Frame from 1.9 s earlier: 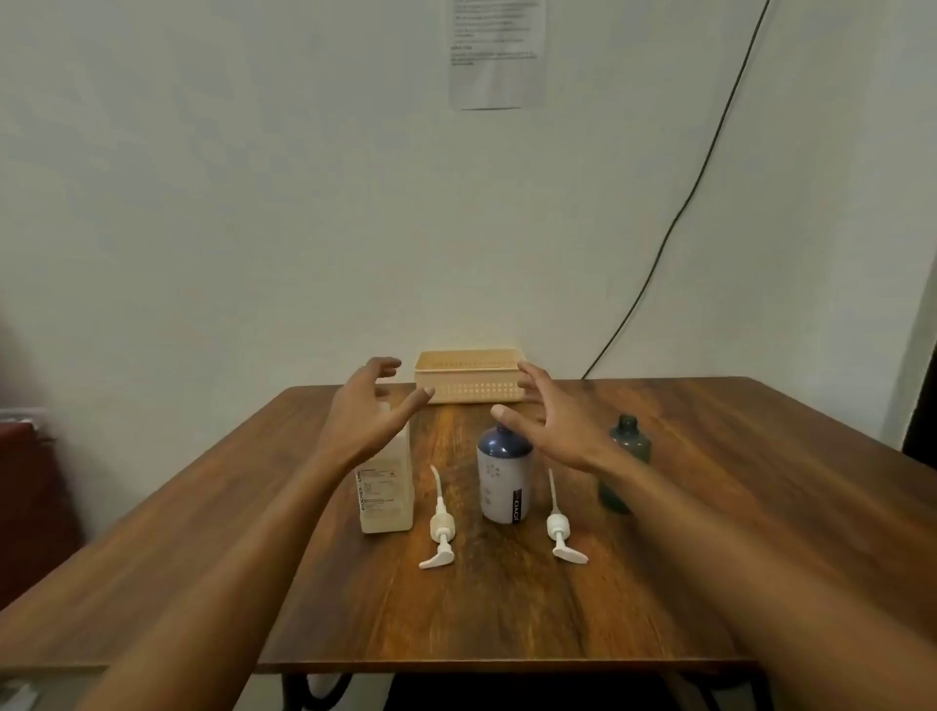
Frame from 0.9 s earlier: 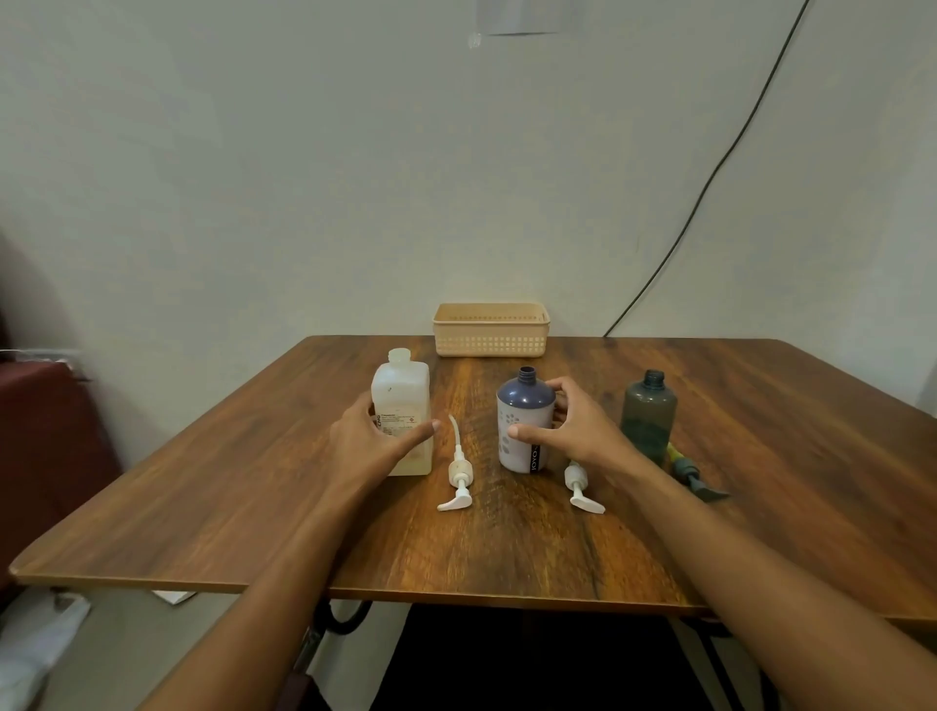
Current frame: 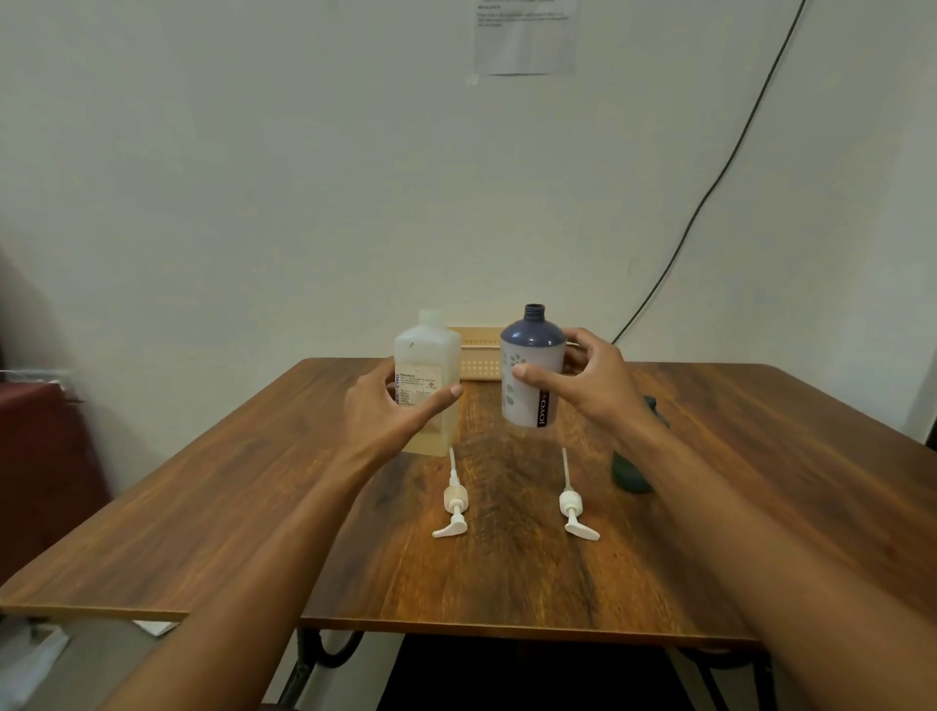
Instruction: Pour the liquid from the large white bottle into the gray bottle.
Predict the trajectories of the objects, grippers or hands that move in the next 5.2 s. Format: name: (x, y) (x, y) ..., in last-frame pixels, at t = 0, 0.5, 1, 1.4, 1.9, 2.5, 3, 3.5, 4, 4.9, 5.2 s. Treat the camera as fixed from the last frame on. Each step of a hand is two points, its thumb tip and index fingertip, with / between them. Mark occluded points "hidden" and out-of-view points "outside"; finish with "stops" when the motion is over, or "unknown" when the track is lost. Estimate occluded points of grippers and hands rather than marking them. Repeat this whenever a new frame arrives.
large white bottle: (426, 386) (432, 374) (425, 368) (422, 365) (420, 361) (418, 354) (416, 347) stops
gray bottle with blue top: (531, 369) (519, 383) (511, 395) (510, 399) (509, 404) stops
left hand: (455, 384)/(426, 364) (463, 390)/(439, 341) (442, 391)/(439, 316) (438, 391)/(440, 313) (429, 391)/(443, 310) (427, 385)/(440, 302) (423, 382)/(439, 300) stops
right hand: (519, 370)/(543, 336) (507, 386)/(528, 347) (500, 401)/(513, 358) (501, 401)/(513, 354) (500, 407)/(514, 358) stops

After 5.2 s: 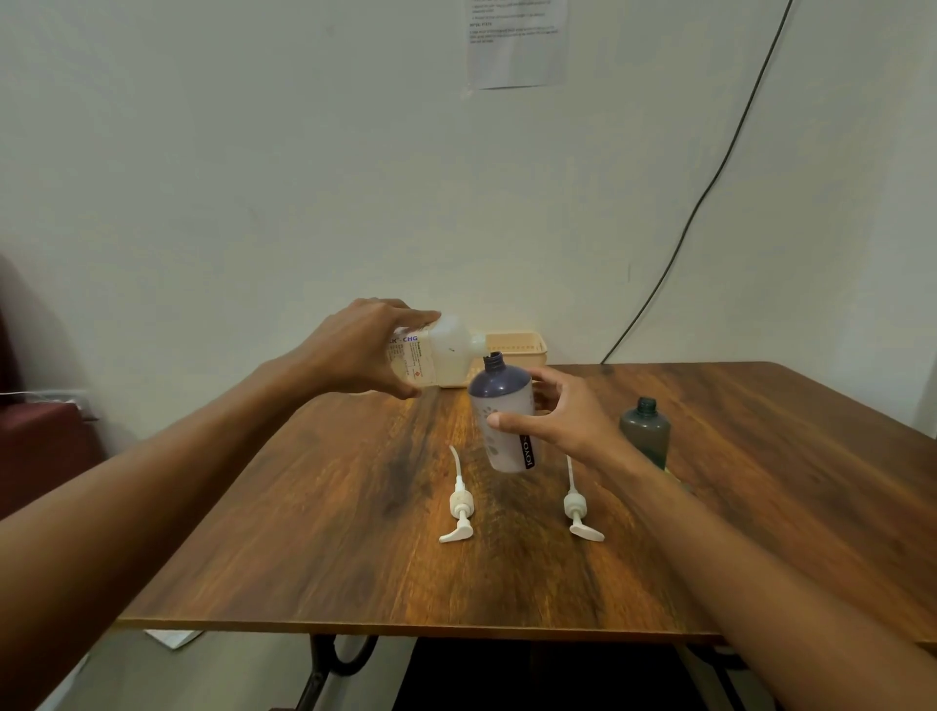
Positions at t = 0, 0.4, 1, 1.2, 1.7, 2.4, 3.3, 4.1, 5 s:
large white bottle: (416, 356) (416, 355) (416, 355) (417, 354) (417, 354) (418, 355) (419, 363) (425, 370) (385, 442)
gray bottle with blue top: (504, 413) (504, 413) (504, 414) (505, 414) (505, 415) (504, 415) (505, 415) (511, 392) (517, 396)
left hand: (424, 385)/(440, 304) (424, 384)/(440, 303) (424, 385)/(440, 305) (423, 384)/(439, 304) (424, 383)/(440, 303) (425, 385)/(441, 304) (430, 394)/(440, 315) (456, 378)/(417, 330) (412, 448)/(375, 408)
right hand: (494, 416)/(511, 370) (494, 415)/(514, 368) (495, 417)/(513, 370) (494, 415)/(512, 369) (495, 415)/(512, 370) (497, 416)/(513, 370) (495, 415)/(515, 370) (499, 395)/(522, 358) (503, 395)/(526, 355)

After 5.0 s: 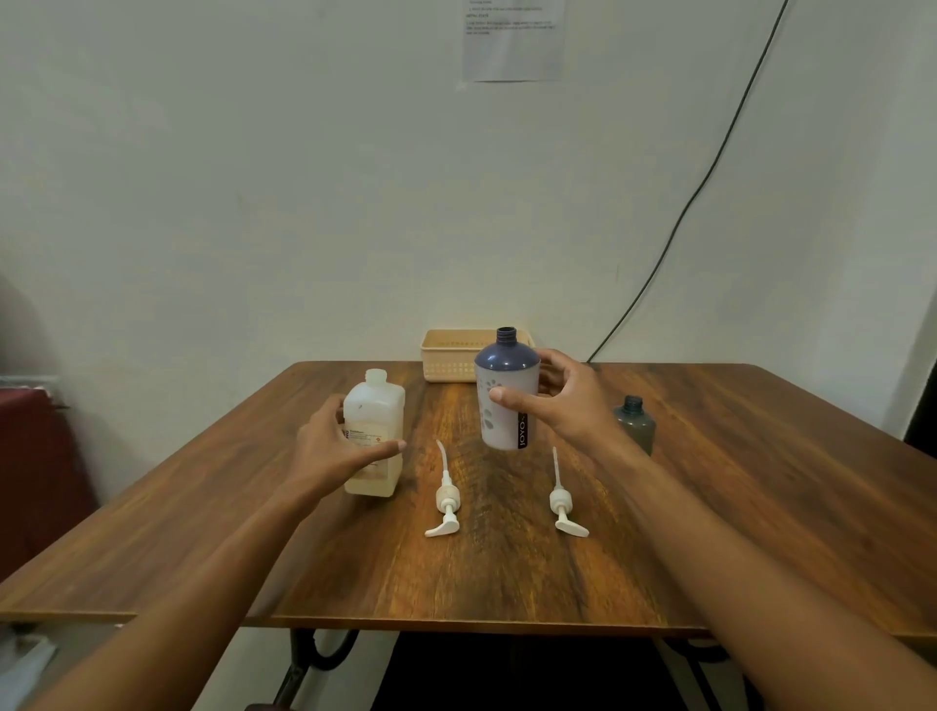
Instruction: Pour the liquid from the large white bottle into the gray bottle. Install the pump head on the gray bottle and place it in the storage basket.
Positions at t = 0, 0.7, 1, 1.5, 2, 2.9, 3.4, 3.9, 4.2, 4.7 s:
white pump head: (561, 500) (561, 500) (561, 500) (561, 500) (561, 500) (570, 317) (574, 193) (533, 254) (510, 308) (509, 325)
left hand: (400, 441)/(362, 401) (441, 390)/(384, 298) (528, 408)/(477, 319) (527, 392)/(479, 330) (521, 399)/(470, 337) (515, 406)/(465, 346) (523, 415)/(476, 351) stops
right hand: (495, 391)/(518, 351) (497, 383)/(519, 344) (490, 377)/(513, 335) (511, 368)/(518, 339) (564, 480)/(530, 476) (567, 337)/(561, 299) (573, 209)/(572, 180) (533, 268)/(532, 244) (509, 321)/(508, 293) (507, 334)/(507, 305)

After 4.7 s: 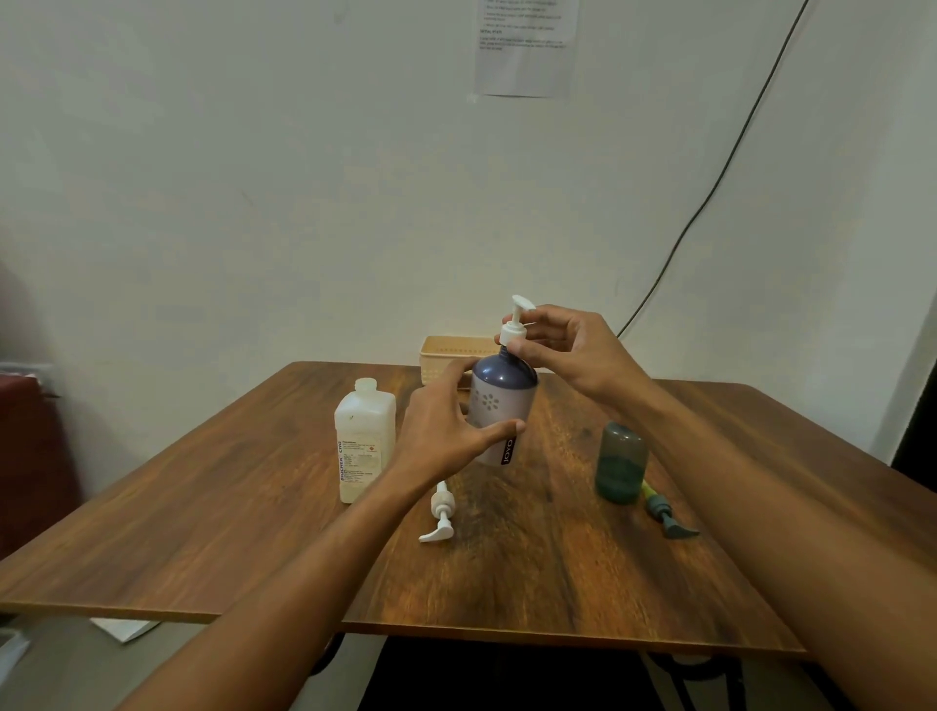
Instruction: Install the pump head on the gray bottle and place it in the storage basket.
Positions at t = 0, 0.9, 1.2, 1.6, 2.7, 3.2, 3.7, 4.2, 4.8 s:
gray bottle with blue top: (502, 406) (502, 414) (508, 417) (509, 420) (513, 411) (512, 411) (498, 382) (490, 310) (465, 281)
white pump head: (512, 334) (514, 353) (520, 354) (521, 361) (523, 350) (523, 350) (506, 319) (494, 257) (465, 246)
left hand: (526, 418)/(479, 353) (526, 426)/(481, 361) (531, 427)/(487, 361) (530, 432)/(489, 365) (536, 420)/(491, 353) (536, 422)/(493, 355) (525, 390)/(478, 333) (507, 316)/(470, 283) (447, 271)/(450, 271)
right hand: (510, 343)/(511, 315) (508, 362)/(505, 344) (512, 362)/(510, 351) (518, 369)/(513, 360) (513, 346)/(512, 346) (514, 350)/(514, 349) (508, 325)/(510, 321) (497, 281)/(512, 277) (467, 267)/(482, 261)

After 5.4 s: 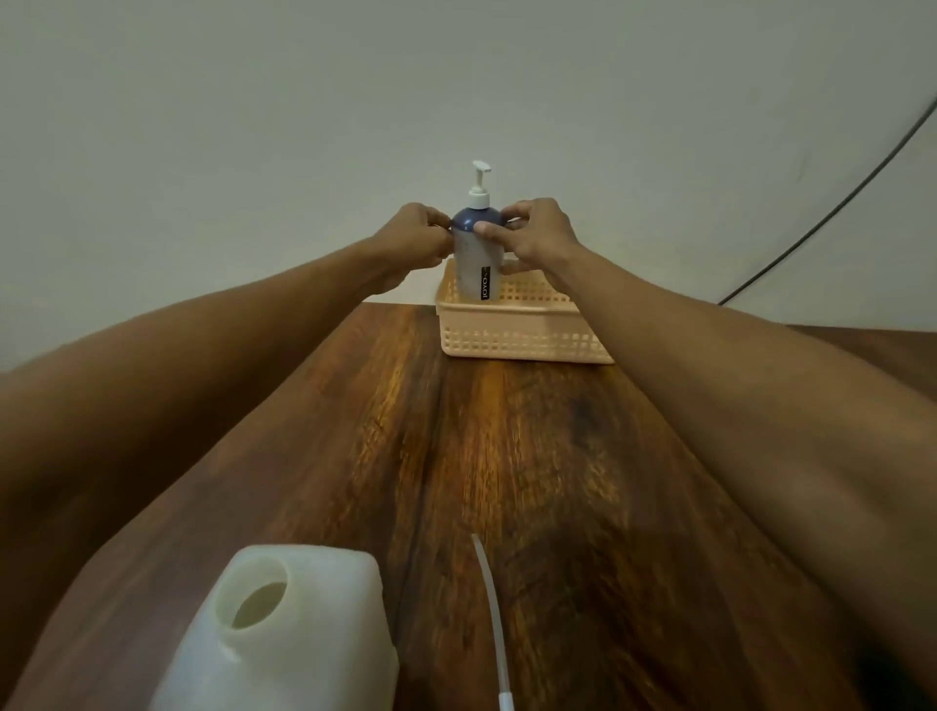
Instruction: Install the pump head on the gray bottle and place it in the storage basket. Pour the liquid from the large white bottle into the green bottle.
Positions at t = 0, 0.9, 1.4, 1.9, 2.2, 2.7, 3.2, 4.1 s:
large white bottle: (286, 652) (286, 652) (286, 652) (286, 652) (286, 652) (286, 652) (305, 659) (461, 689)
gray bottle with blue top: (479, 254) (477, 278) (490, 295) stops
white pump head: (479, 198) (477, 233) (507, 255) stops
left hand: (445, 248)/(451, 237) (456, 260)/(425, 252) (519, 215)/(495, 161) (622, 390)/(574, 259) (725, 503)/(665, 279) outside/(352, 391) outside/(279, 571) unknown
right hand: (477, 231)/(500, 221) (466, 244)/(505, 242) (549, 197)/(579, 177) outside/(905, 239) outside outside outside outside

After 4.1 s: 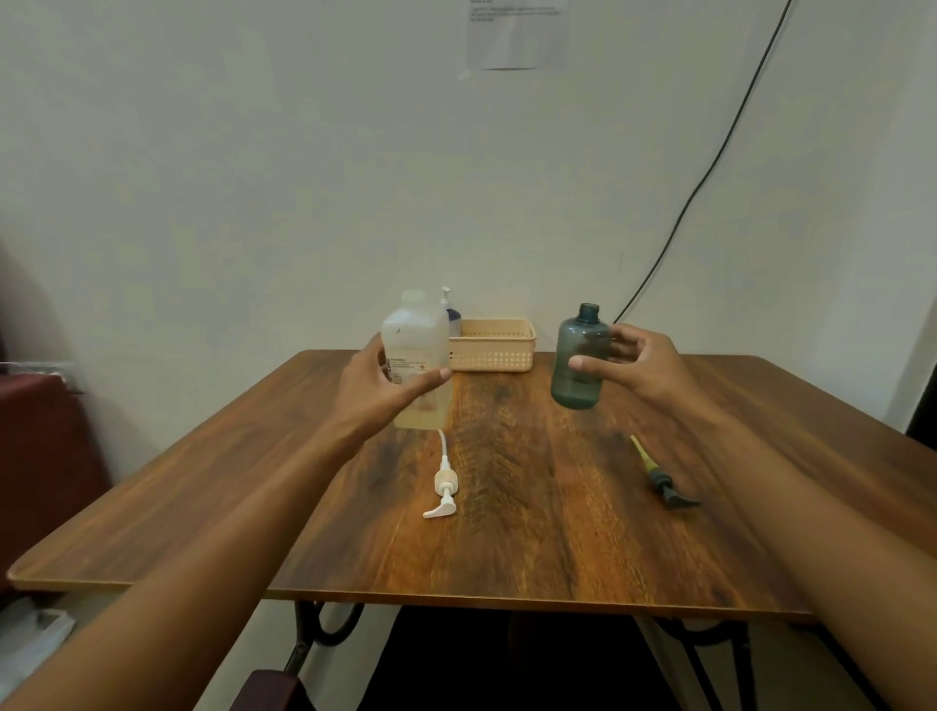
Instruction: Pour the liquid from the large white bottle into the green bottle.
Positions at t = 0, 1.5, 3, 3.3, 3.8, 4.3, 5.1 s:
large white bottle: (417, 362) (438, 350) (438, 343) stops
green bottle: (581, 359) (528, 388) (524, 402) stops
left hand: (446, 367)/(414, 334) (451, 377)/(461, 303) (445, 375)/(462, 300) stops
right hand: (577, 364)/(585, 330) (523, 392)/(525, 354) (523, 404)/(526, 368) stops

